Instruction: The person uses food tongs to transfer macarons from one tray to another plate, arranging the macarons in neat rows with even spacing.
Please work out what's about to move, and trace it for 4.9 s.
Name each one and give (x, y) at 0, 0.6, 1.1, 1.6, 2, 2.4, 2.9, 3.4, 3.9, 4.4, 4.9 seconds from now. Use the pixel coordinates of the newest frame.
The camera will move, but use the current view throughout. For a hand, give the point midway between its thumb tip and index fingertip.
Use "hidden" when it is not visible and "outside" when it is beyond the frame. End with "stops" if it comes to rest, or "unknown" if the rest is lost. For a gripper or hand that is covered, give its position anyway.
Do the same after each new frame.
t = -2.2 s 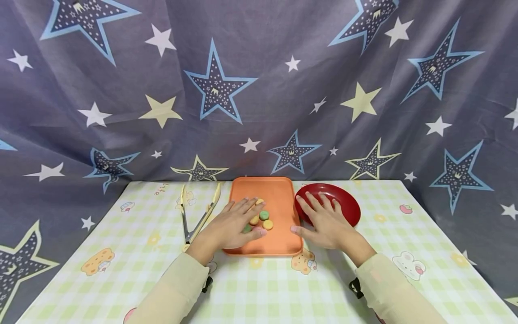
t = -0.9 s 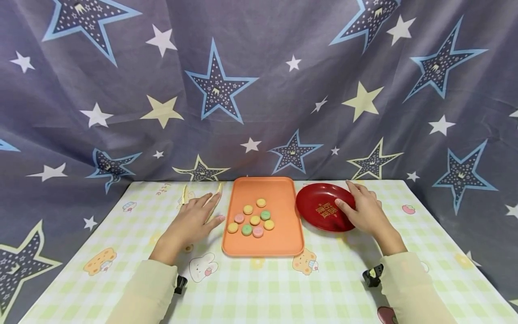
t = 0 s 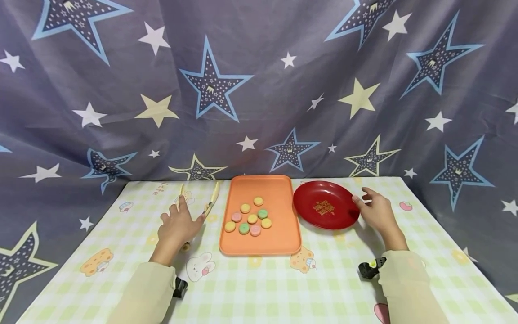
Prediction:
yellow-tipped metal food tongs: (194, 211) (194, 211) (195, 211) (194, 212) (194, 212) (193, 211) (197, 203) (212, 204) (218, 205) (216, 215) (205, 224)
left hand: (187, 205) (184, 208) (185, 210) (186, 213) (188, 212) (185, 208) (189, 201) (204, 201) (210, 203) (202, 215) (189, 225)
right hand: (350, 191) (350, 193) (350, 198) (351, 202) stops

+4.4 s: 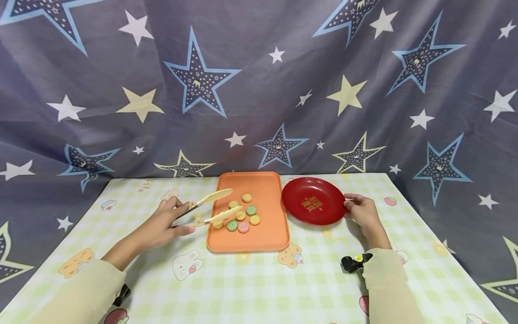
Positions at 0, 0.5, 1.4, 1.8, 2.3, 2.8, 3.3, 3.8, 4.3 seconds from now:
yellow-tipped metal food tongs: (198, 213) (185, 223) (180, 226) (183, 226) stops
left hand: (189, 213) (175, 224) (169, 227) (171, 227) stops

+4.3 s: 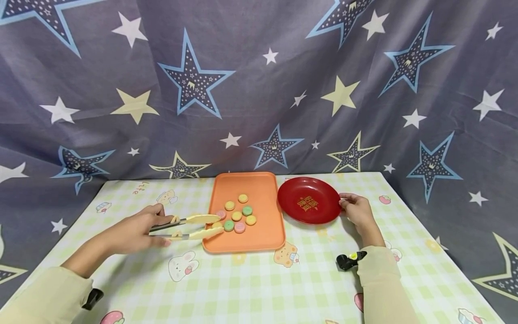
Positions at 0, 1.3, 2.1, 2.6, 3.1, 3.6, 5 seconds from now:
yellow-tipped metal food tongs: (183, 229) (182, 231) (183, 229) (191, 217) (208, 204) (232, 196) (272, 191)
yellow macaron: (217, 226) (217, 228) (218, 227) (225, 214) (242, 199) (264, 190) (296, 191)
left hand: (169, 228) (168, 229) (170, 229) (175, 218) (193, 204) (221, 197) (263, 193)

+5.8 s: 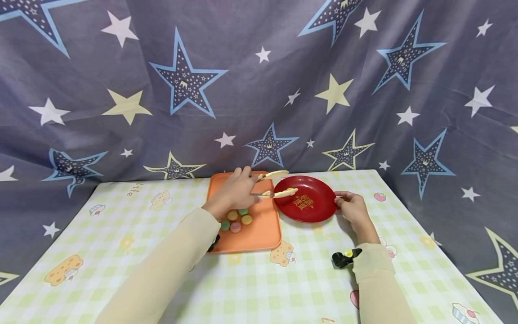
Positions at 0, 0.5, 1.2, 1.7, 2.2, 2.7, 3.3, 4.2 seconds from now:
yellow-tipped metal food tongs: (263, 186) (246, 183) (214, 194) (194, 208) (177, 221) (178, 223) (184, 223) (184, 224)
left hand: (255, 189) (235, 183) (203, 195) (186, 209) (168, 222) (167, 225) (172, 225) (172, 226)

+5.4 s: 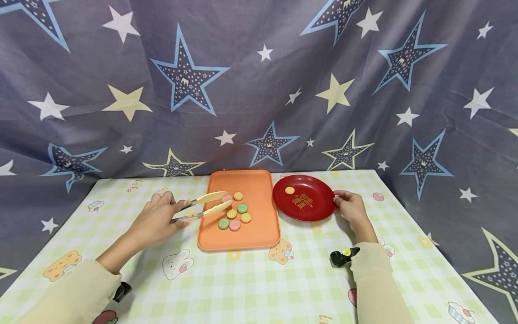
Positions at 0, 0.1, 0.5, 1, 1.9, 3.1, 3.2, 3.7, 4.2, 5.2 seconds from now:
yellow-tipped metal food tongs: (195, 209) (198, 207) (212, 200) (231, 195) (263, 190) (279, 191) (279, 191) (278, 191) (278, 190) (250, 184)
pink macaron: (227, 199) (230, 197) (243, 190) (262, 186) (291, 184) (301, 188) stops
left hand: (183, 211) (187, 209) (201, 202) (222, 197) (253, 192) (267, 195) (267, 195) (266, 197) (267, 196) (240, 187)

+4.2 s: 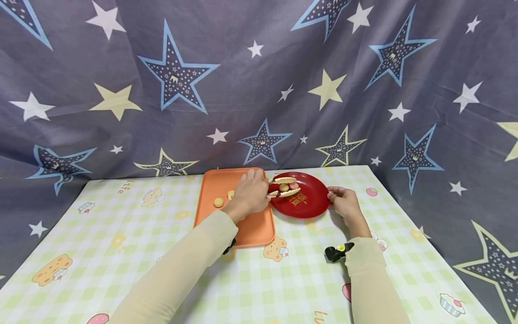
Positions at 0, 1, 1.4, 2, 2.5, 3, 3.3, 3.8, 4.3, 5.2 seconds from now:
yellow-tipped metal food tongs: (272, 188) (243, 182) (225, 190) (201, 201) (189, 209) (189, 211) (190, 211) (190, 212) (187, 212) (194, 205)
left hand: (260, 194) (233, 186) (214, 193) (190, 204) (178, 212) (178, 213) (179, 213) (178, 214) (174, 216) (183, 207)

